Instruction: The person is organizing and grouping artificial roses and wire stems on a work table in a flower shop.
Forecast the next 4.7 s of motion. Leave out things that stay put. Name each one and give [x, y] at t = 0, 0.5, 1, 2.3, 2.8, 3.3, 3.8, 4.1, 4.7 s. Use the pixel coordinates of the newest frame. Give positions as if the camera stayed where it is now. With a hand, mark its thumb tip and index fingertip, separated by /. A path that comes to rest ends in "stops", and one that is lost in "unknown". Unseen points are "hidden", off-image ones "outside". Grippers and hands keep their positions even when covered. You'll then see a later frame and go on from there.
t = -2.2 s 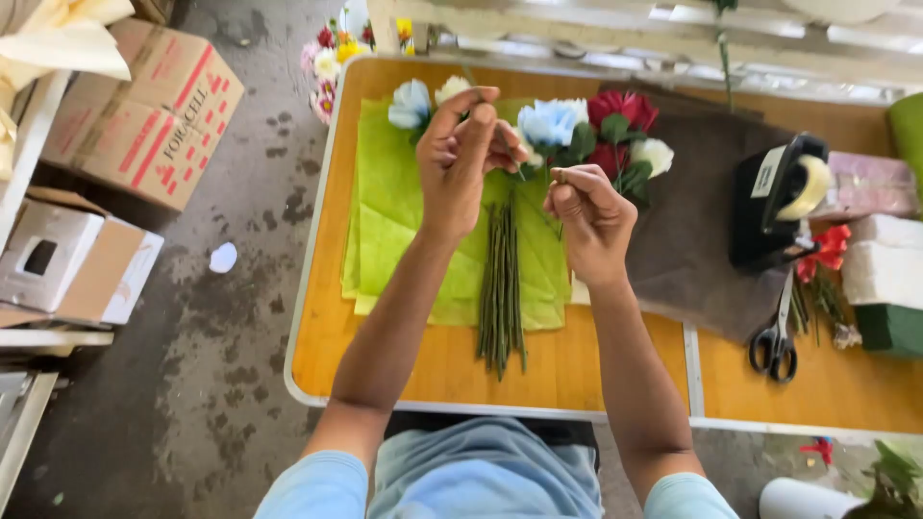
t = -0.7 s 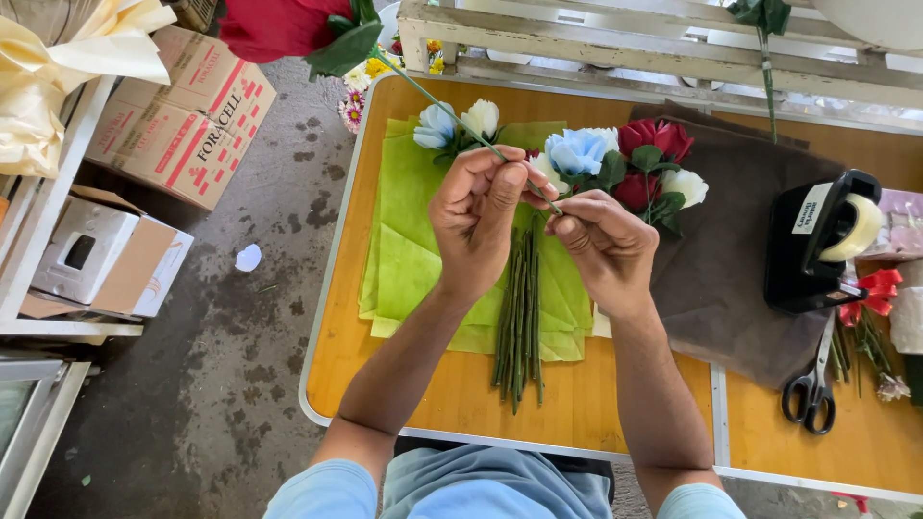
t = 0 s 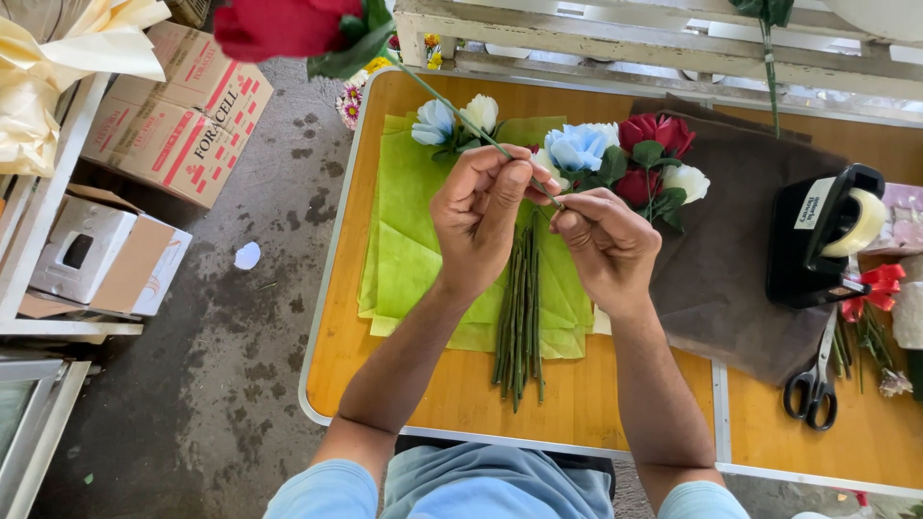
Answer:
red artificial rose: [310, 29] [420, 17] [421, 20] [572, 58] [560, 81] [521, 96] [432, 168] [395, 179] [406, 185]
green wire stem: [568, 212] [556, 207] [533, 209] [547, 254] [543, 261] [524, 281] [449, 371] [436, 378] [433, 384]
left hand: [521, 169]/[529, 154] [539, 167]/[543, 168] [505, 137]/[513, 143] [558, 172]/[567, 181] [556, 184]/[563, 192] [535, 223]/[539, 220] [445, 289]/[444, 280] [421, 283]/[415, 270] [423, 287]/[419, 271]
right hand: [557, 213]/[553, 203] [555, 202]/[545, 202] [535, 209]/[525, 208] [552, 253]/[542, 248] [550, 262]/[537, 259] [539, 272]/[526, 273] [555, 357]/[547, 347] [514, 366]/[514, 345] [536, 356]/[531, 347]

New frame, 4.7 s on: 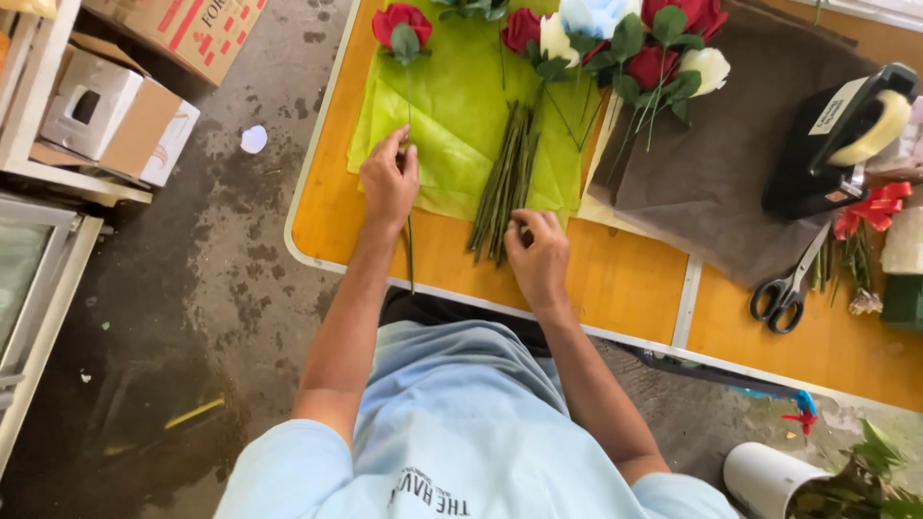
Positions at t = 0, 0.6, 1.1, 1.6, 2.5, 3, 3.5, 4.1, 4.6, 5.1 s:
light blue artificial rose: [594, 14] [594, 14] [589, 19] [758, 56] [820, 101] [826, 69] [771, 54] [749, 27] [737, 18] [730, 1]
green wire stem: [410, 242] [399, 210] stops
green wire stem: hidden [481, 157] [469, 181] [498, 211] [514, 220] [524, 221] [518, 216] [530, 204] [534, 198] [525, 177]
left hand: [410, 147]/[407, 129] [490, 173]/[497, 160] [476, 172]/[476, 143] [501, 208]/[526, 197] [506, 222]/[533, 214] [516, 225]/[543, 220] [511, 220]/[537, 218] [529, 200]/[550, 201] [540, 190]/[557, 197] [536, 164]/[549, 168]
right hand: [511, 225]/[507, 215] [490, 215]/[496, 207] [566, 96]/[573, 94] [628, 134]/[620, 128] [617, 160]/[617, 153] [621, 149]/[619, 153] [589, 145]/[594, 150] [616, 125]/[609, 139] [603, 126]/[593, 144] [592, 111]/[594, 118]

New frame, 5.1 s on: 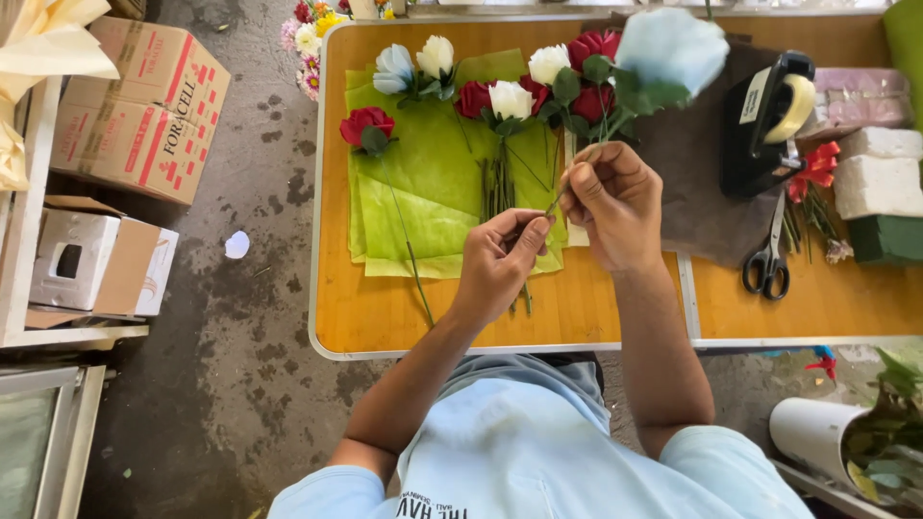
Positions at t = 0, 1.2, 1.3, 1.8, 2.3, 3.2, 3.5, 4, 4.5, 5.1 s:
light blue artificial rose: [666, 61] [642, 80] [638, 79] [622, 82] [583, 82] [408, 92] [414, 103] [413, 113] stops
green wire stem: [420, 283] [420, 283] [420, 283] [420, 283] [420, 283] [420, 283] [420, 283] [431, 302] [435, 296] [435, 269]
green wire stem: [537, 231] [490, 294] [488, 294] [480, 302] [471, 307] [446, 281] [452, 273] [433, 273] [443, 248] [443, 248]
left hand: [545, 219]/[555, 217] [521, 226]/[537, 235] [521, 230]/[536, 241] [518, 225]/[529, 244] [508, 218]/[519, 237] [441, 205]/[453, 211] [417, 223]/[412, 218] [422, 250]/[415, 235] [460, 261]/[443, 252] [444, 262]/[428, 259]
right hand: [578, 164]/[580, 168] [558, 184]/[553, 191] [553, 188]/[549, 197] [540, 188]/[539, 199] [531, 184]/[534, 190] [454, 255]/[461, 221] [456, 265]/[458, 244] [435, 264]/[432, 243] [494, 245]/[496, 230] [522, 242]/[517, 232]

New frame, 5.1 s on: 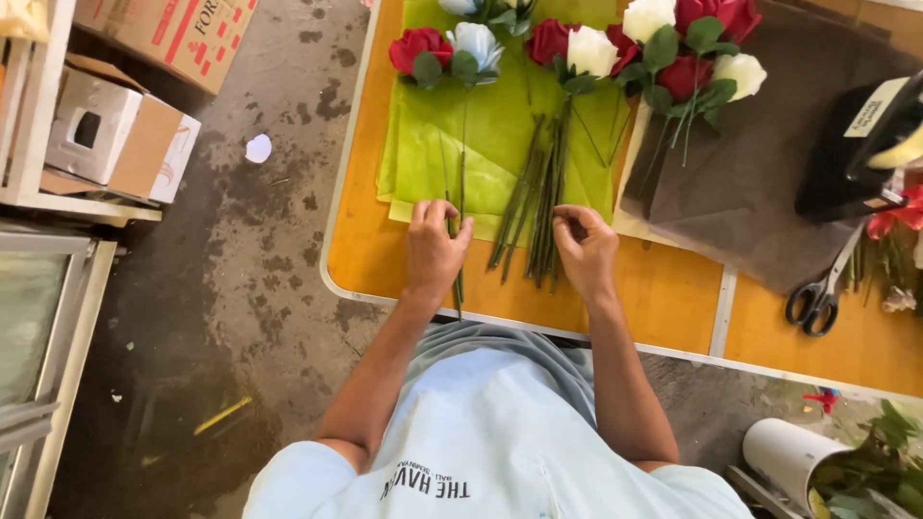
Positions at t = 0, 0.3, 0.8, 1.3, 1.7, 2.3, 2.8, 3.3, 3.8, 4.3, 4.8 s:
large red artificial rose: [717, 19] [717, 19] [717, 19] [717, 19] [720, 19] [821, 41] [893, 163] [889, 163] [907, 106] [903, 113] [785, 52]
green wire stem: hidden [582, 212] [570, 221] [532, 239] [502, 267] [517, 257] [551, 271] [554, 278] [554, 277] [556, 278] [547, 292]
left hand: [470, 225]/[454, 219] [475, 214]/[463, 214] [567, 218]/[574, 202] [537, 227]/[541, 218] [504, 254]/[511, 238] [524, 238]/[538, 229] [543, 273]/[559, 266] [550, 282]/[566, 274] [550, 280]/[565, 267] [553, 277]/[570, 271] [564, 274]/[579, 274]
right hand: [558, 221]/[555, 209] [581, 218]/[591, 220] [567, 247]/[581, 255] [724, 185]/[710, 180] [678, 139]/[676, 137] [672, 170]/[682, 156] [652, 229]/[655, 220] [649, 232]/[647, 225] [636, 226]/[642, 223] [621, 226]/[622, 226] [644, 188]/[638, 196]

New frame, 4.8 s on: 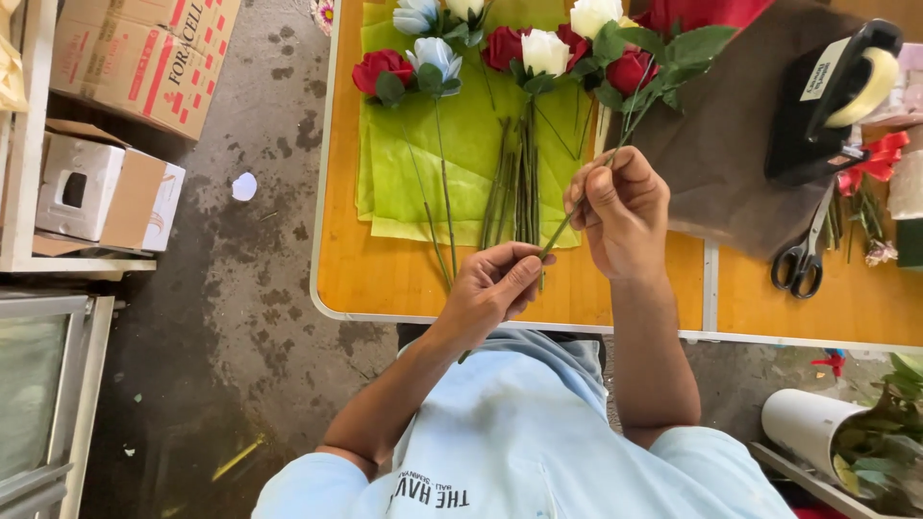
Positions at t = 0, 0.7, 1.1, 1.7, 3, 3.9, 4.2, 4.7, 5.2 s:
light blue artificial rose: [433, 63] [433, 63] [433, 63] [433, 63] [433, 63] [434, 58] [434, 59] [455, 60] [452, 62]
large red artificial rose: [698, 22] [640, 7] [663, 14] [646, 5] [323, 40] [345, 52] [348, 57] stops
green wire stem: [450, 223] [450, 223] [450, 223] [450, 223] [450, 223] [432, 245] [428, 244] [452, 240] [487, 241]
green wire stem: [522, 281] [510, 284] [513, 282] [480, 287] [378, 272] [397, 252] [405, 250] [409, 247] [421, 228]
left hand: [535, 261]/[551, 259] [537, 234]/[550, 230] [540, 237]/[552, 231] [525, 227]/[535, 223] [384, 208]/[387, 204] [397, 188]/[392, 181] [405, 188]/[393, 180] [415, 213]/[395, 195] [394, 227]/[383, 211]
right hand: [598, 168]/[595, 177] [578, 151]/[575, 161] [582, 161]/[574, 174] [564, 161]/[561, 171] [415, 215]/[411, 201] [411, 188]/[411, 179] [425, 177]/[424, 169] [452, 186]/[454, 178] [644, 114]/[643, 109]

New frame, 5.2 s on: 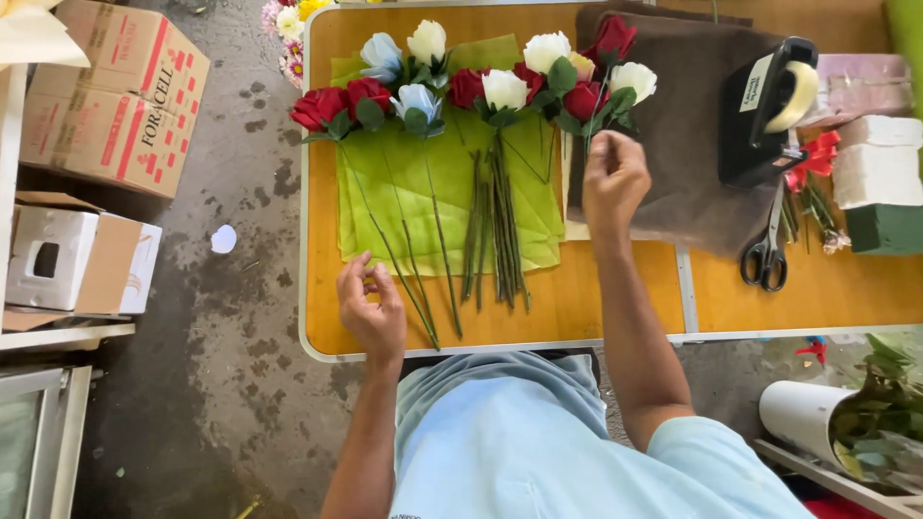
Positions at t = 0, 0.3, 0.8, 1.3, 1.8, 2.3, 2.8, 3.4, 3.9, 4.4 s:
red artificial rose with loose petal: [613, 39] [610, 44] [597, 61] [696, 96] [700, 99] [736, 101] [819, 114] [806, 124] [689, 49] [668, 56]
green wire stem: [472, 228] [472, 228] [472, 228] [490, 230] [508, 230] [547, 282] [537, 290] [544, 270] [550, 270] [551, 280]
left hand: [379, 267]/[367, 254] [428, 268]/[427, 256] [492, 190]/[495, 186] [486, 164]/[472, 165] [489, 159]/[489, 153] [526, 234]/[540, 209] [530, 260]/[540, 237] [536, 255]/[549, 237] stops
right hand: [602, 141]/[599, 136] [590, 124]/[601, 123] [593, 174]/[595, 158] [594, 179]/[599, 172] [598, 177]/[601, 170] [607, 182]/[606, 179] [598, 216]/[598, 211] [594, 213]/[593, 210] [559, 210]/[556, 204] [581, 180]/[573, 187]

